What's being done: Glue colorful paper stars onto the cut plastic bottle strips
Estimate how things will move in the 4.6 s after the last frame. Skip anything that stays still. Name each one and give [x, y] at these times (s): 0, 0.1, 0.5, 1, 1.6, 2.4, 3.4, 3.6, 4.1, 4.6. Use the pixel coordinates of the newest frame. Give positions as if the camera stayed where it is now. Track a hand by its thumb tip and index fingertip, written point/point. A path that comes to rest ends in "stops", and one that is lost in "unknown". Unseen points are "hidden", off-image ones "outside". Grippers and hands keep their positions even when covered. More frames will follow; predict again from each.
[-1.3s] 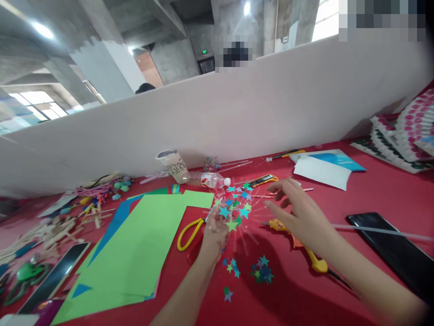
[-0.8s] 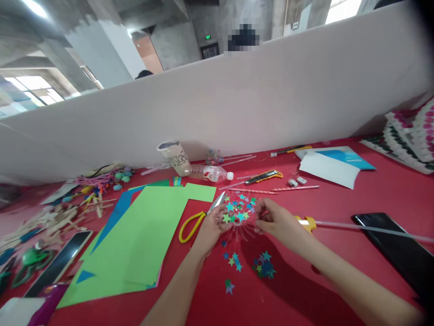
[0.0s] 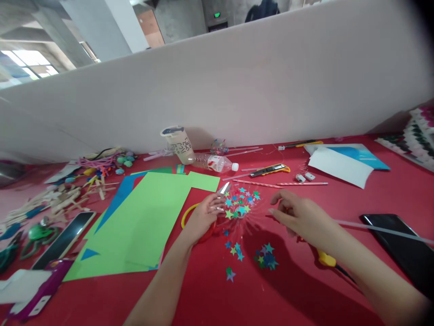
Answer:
left hand: [221, 214]/[223, 197] [220, 216]/[221, 197] [216, 212]/[212, 213] [234, 241]/[228, 256] [228, 244]/[224, 243] [257, 273]/[266, 274] [229, 247]/[228, 249] [228, 249]/[230, 250] [227, 242]/[231, 244] [236, 245]/[237, 252]
right hand: [274, 210]/[275, 208] [275, 210]/[276, 209] [275, 231]/[284, 242] [277, 249]/[272, 254] [280, 254]/[278, 258] [274, 263]/[270, 261] [271, 261]/[273, 266] [272, 262]/[274, 267] [272, 266]/[271, 269] [272, 265]/[267, 264]

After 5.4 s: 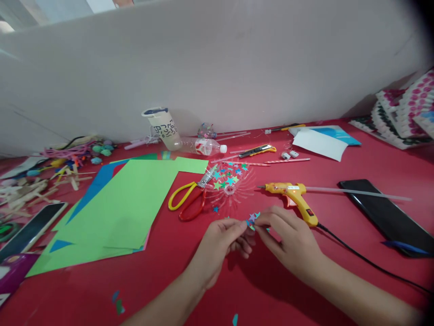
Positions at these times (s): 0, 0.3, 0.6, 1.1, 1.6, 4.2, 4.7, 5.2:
yellow hot glue gun: [290, 191] [290, 191] [289, 191] [284, 182] [295, 218] hidden [288, 231] [299, 212]
small blue paper star: [247, 223] [247, 224] [243, 221] [235, 217] [229, 214] [227, 212] [228, 212] [231, 214]
left hand: [247, 222]/[253, 234] [251, 232]/[250, 231] [243, 224]/[241, 227] [235, 219]/[234, 223] [229, 216]/[225, 221] [227, 217]/[224, 221] [227, 216]/[225, 221] [228, 220]/[228, 223]
right hand: [260, 227]/[256, 231] [257, 239]/[247, 236] [295, 189]/[308, 202] [290, 190]/[289, 197] [277, 230]/[281, 240] unknown

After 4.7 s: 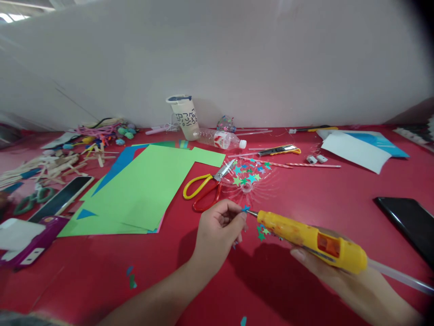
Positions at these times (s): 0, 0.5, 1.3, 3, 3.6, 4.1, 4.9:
yellow hot glue gun: [315, 242] [329, 223] [304, 198] stops
small blue paper star: [246, 209] [250, 212] [257, 218] [250, 199] stops
left hand: [245, 214]/[242, 219] [247, 218]/[246, 222] [255, 219]/[253, 227] [247, 212]/[244, 195] [245, 214]/[244, 200] [244, 214]/[246, 201] [242, 214]/[248, 202]
right hand: [290, 245]/[287, 247] [307, 243]/[305, 245] [306, 203]/[323, 212] [261, 203]/[259, 209] [259, 202]/[255, 203] [259, 199]/[252, 200] [259, 196]/[259, 205]

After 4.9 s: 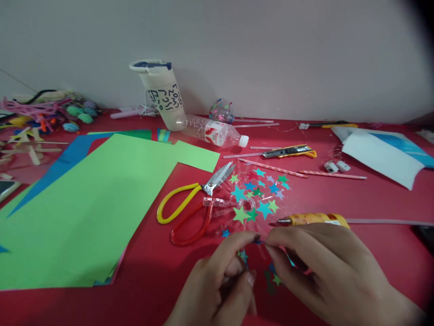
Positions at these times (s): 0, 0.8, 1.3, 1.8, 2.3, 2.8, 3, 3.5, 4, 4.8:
cut plastic bottle decorated with stars: [252, 203] [250, 204] [250, 208] [244, 207] [248, 209] [249, 209] [249, 206] [244, 205] stops
small blue paper star: [258, 240] [256, 241] [256, 241] [253, 237] [251, 238] [250, 242] [246, 239] [248, 231] hidden hidden
left hand: [249, 270]/[254, 240] [249, 268]/[255, 240] [250, 269]/[252, 243] [251, 265]/[247, 238] [252, 264]/[250, 238] [250, 261]/[248, 243] [247, 255]/[246, 242] [243, 249]/[241, 228] [236, 250]/[233, 233] [226, 242]/[220, 227]
right hand: [281, 249]/[282, 269] [276, 248]/[261, 238] [275, 249]/[263, 251] [270, 249]/[261, 249] [267, 250]/[264, 255] [261, 245]/[257, 248] [258, 242]/[253, 244] [276, 246]/[259, 225] [273, 253]/[254, 238] [322, 196]/[302, 189]

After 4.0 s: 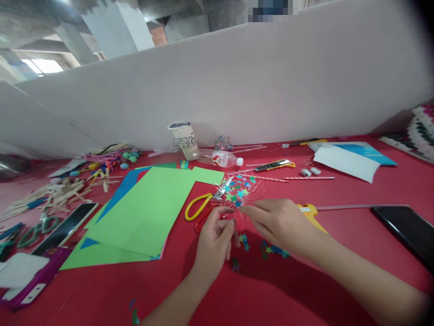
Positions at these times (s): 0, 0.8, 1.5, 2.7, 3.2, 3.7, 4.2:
cut plastic bottle decorated with stars: [236, 197] [237, 196] [240, 194] [241, 198] [244, 198] stops
left hand: [234, 218]/[233, 213] [228, 213]/[225, 208] [223, 209]/[219, 202] [228, 217]/[226, 209] [226, 220]/[228, 215] [218, 213]/[217, 208] [231, 218]/[229, 203]
right hand: [252, 216]/[244, 213] [278, 184]/[270, 183] [270, 212]/[262, 218] [266, 212]/[255, 214] [273, 207]/[264, 208] [256, 216]/[257, 221] [263, 212]/[261, 217]

